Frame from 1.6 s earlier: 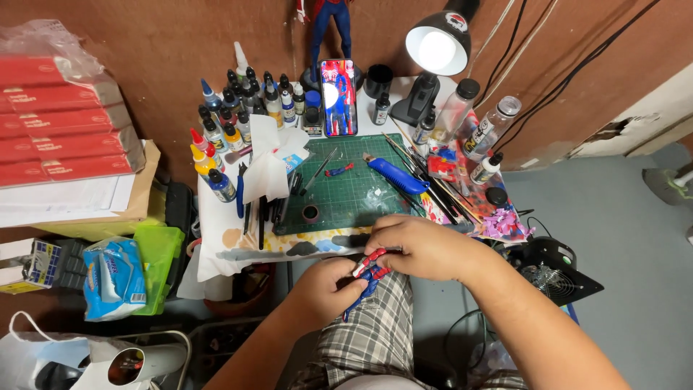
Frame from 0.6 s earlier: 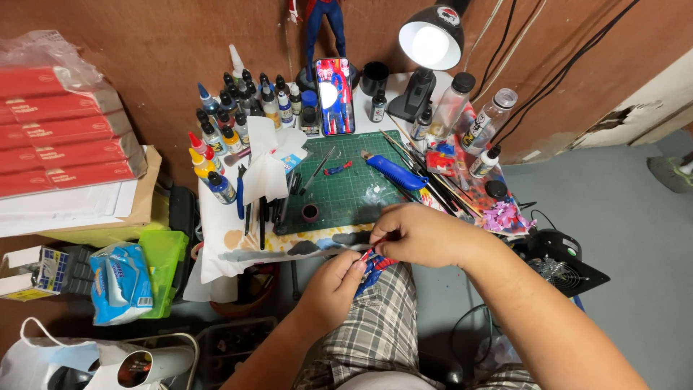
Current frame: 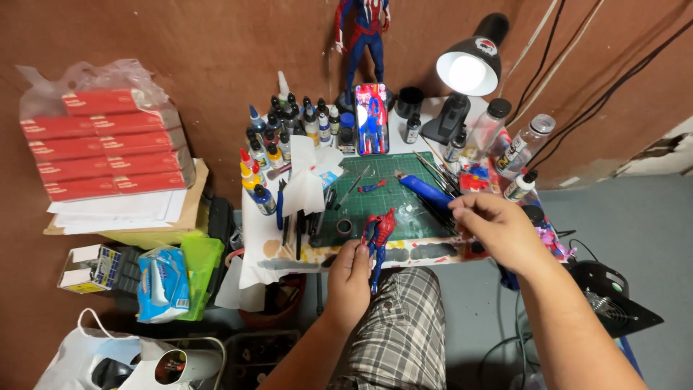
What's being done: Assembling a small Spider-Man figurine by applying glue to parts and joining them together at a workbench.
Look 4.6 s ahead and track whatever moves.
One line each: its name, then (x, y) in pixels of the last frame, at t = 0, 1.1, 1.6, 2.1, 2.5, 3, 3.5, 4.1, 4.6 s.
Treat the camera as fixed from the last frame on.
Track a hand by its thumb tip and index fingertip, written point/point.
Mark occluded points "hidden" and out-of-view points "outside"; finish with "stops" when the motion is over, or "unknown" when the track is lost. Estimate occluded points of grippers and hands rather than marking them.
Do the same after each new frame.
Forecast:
small Spider-Man figurine body: (379, 243) (343, 224) (361, 220) (388, 232) (396, 235) (393, 234) (393, 234) (395, 236) (398, 238)
red and blue figurine arm: (372, 186) (365, 186) (394, 192) (413, 225) (416, 230) (411, 225) (408, 233) (422, 222) (415, 225)
red and blue figurine arm: (367, 229) (325, 211) (342, 209) (373, 218) (379, 221) (378, 220) (382, 221) stops
left hand: (363, 248)/(375, 254) (327, 234)/(341, 249) (345, 231)/(358, 246) (370, 240)/(381, 255) (376, 243)/(387, 261) (376, 239)/(384, 259) (379, 239)/(386, 258) (379, 242)/(390, 262) (382, 245)/(392, 263)
right hand: (459, 212)/(451, 211) (375, 190)/(376, 185) (399, 199)/(393, 207) (416, 229)/(410, 236) (419, 231)/(415, 235) (419, 218)/(418, 230) (408, 237)/(406, 228) (424, 231)/(430, 226) (410, 234)/(417, 220)

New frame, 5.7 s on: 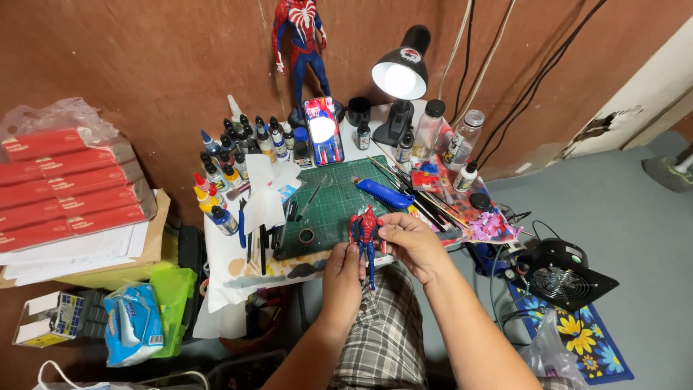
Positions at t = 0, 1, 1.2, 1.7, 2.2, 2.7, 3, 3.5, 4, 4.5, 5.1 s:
small Spider-Man figurine body: (366, 239) (366, 241) (354, 241) (326, 238) (350, 238) (403, 228) (423, 237) (433, 251) (443, 261) (452, 266) (459, 280)
red and blue figurine arm: (382, 234) (380, 235) (377, 234) (329, 182) (340, 184) stops
red and blue figurine arm: (352, 227) (351, 229) (339, 228) (310, 228) (335, 229) (336, 202) (330, 200) (338, 187) stops
left hand: (352, 246)/(361, 262) (350, 247)/(362, 262) (340, 248)/(352, 266) (311, 248)/(326, 262) (337, 249)/(348, 253) (327, 221)/(331, 241) (318, 194)/(314, 205) (330, 180)/(321, 186) (435, 287)/(426, 302) (444, 293)/(443, 310) (446, 301)/(435, 307)
right hand: (379, 231)/(380, 222) (376, 232)/(378, 222) (373, 231)/(375, 223) (333, 187)/(333, 181) (348, 247)/(345, 240) (402, 232)/(403, 234) (426, 238)/(425, 238) (435, 252)/(429, 254) (445, 271)/(438, 255) (456, 290)/(453, 265) (459, 294)/(444, 266)

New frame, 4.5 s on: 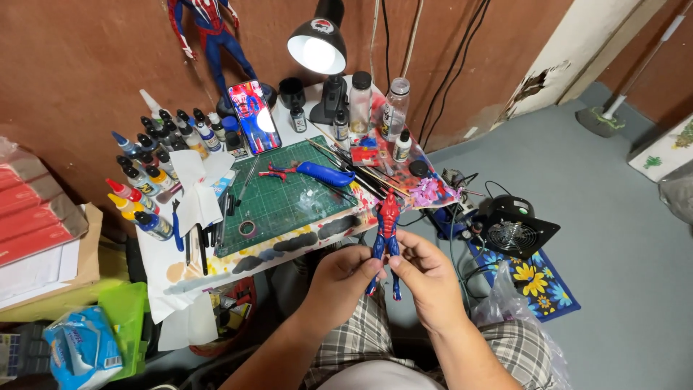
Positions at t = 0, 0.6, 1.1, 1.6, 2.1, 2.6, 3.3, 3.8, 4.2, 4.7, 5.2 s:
small Spider-Man figurine body: (387, 235) (395, 247) (396, 247) (396, 249) (398, 247) (405, 247) (398, 265) (395, 260) (383, 257) (285, 207) (270, 202)
left hand: (379, 262)/(382, 278) (384, 269)/(374, 277) (381, 266)/(372, 280) (386, 270)/(380, 274) (387, 267)/(368, 284) (388, 270)/(382, 263) (387, 280)/(388, 267) (388, 280)/(387, 271) (385, 276)/(385, 269) (282, 215)/(288, 222) (263, 198)/(266, 198)
right hand: (392, 258)/(388, 234) (397, 261)/(382, 236) (393, 265)/(381, 236) (390, 264)/(385, 237) (391, 258)/(387, 238) (401, 258)/(396, 245) (398, 278)/(398, 267) (397, 273)/(396, 261) (391, 266)/(390, 255) (375, 260)/(370, 251) (378, 258)/(372, 251)

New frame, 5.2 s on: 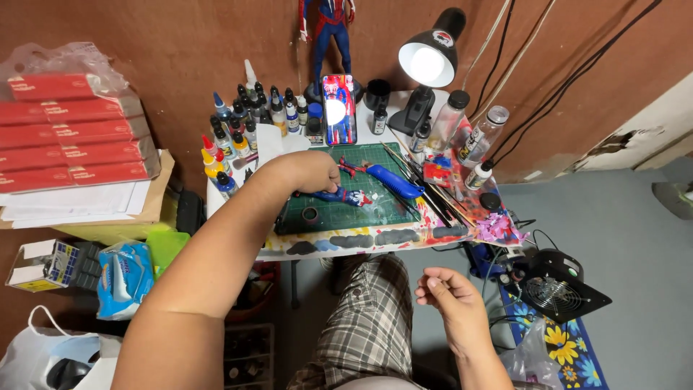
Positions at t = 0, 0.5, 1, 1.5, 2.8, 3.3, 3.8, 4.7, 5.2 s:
small roll of purple masking tape: (310, 214) (310, 214) (341, 242) (404, 282) (422, 290) (411, 289) (406, 293) (396, 305) hidden
strip of purple masking tape: hidden hidden hidden hidden hidden (419, 292) (417, 290) (402, 317) (408, 322)
left hand: (334, 189)/(335, 190) (314, 181)/(314, 178) (335, 246)/(340, 244) (392, 288)/(403, 290) (409, 293)/(418, 297) (412, 292)/(402, 290) (410, 291)/(393, 296) (397, 308)/(381, 313) (391, 300)/(376, 307)
right hand: (431, 280)/(426, 271) (434, 280)/(429, 274) (415, 281)/(414, 273) (405, 295)/(412, 280) (434, 295)/(428, 288) (436, 296)/(427, 293) (432, 291)/(428, 294) (401, 315)/(395, 313) (404, 315)/(401, 302)

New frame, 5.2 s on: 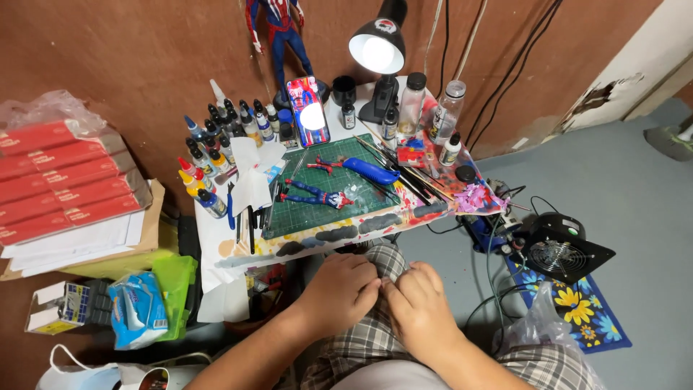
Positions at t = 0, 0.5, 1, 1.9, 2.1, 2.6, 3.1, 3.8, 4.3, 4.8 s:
small Spider-Man figurine body: (321, 197) (321, 197) (326, 199) (408, 252) (428, 266) (439, 275) (443, 273) (445, 262) stops
strip of purple masking tape: (392, 300) (398, 304) (425, 292) (464, 283) (473, 288) (469, 285) (483, 285) (461, 268) (454, 269) (452, 266)
left hand: (376, 283)/(363, 292) (312, 173)/(303, 177) (300, 194)/(325, 193) (395, 258)/(401, 271) (415, 271)/(426, 281) (428, 279)/(439, 296) (427, 280)/(441, 284) (432, 278)/(434, 262) (431, 271)/(432, 260) (427, 271)/(432, 262)
right hand: (389, 295)/(385, 284) (408, 313)/(392, 296) (431, 295)/(425, 294) (466, 270)/(465, 268) (475, 274)/(474, 273) (472, 280)/(477, 268) (485, 282)/(489, 272) (470, 270)/(490, 264) (463, 272)/(490, 256) (460, 272)/(491, 252)

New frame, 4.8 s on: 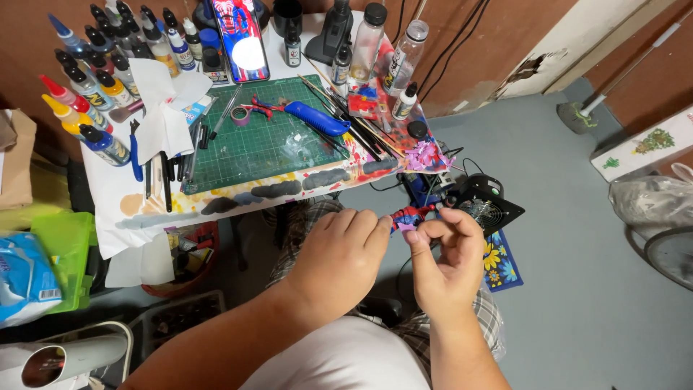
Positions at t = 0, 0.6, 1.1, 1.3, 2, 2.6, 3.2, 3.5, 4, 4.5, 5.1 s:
left hand: (380, 232)/(385, 222) (378, 232)/(387, 221) (374, 235)/(393, 220) (373, 234)/(394, 220) (368, 234)/(391, 223) (371, 230)/(391, 219) (375, 232)/(392, 220) (379, 229)/(393, 219) (382, 231)/(393, 218) (381, 228)/(390, 213) (377, 217)/(387, 201)
right hand: (412, 233)/(445, 212) (412, 232)/(439, 214) (412, 232)/(436, 214) (411, 232)/(435, 214) (410, 232)/(429, 215) (408, 228)/(438, 213) (409, 226)/(447, 212) (407, 227)/(447, 213) (405, 225)/(447, 214) (403, 224)/(441, 212) (409, 221)/(407, 229)

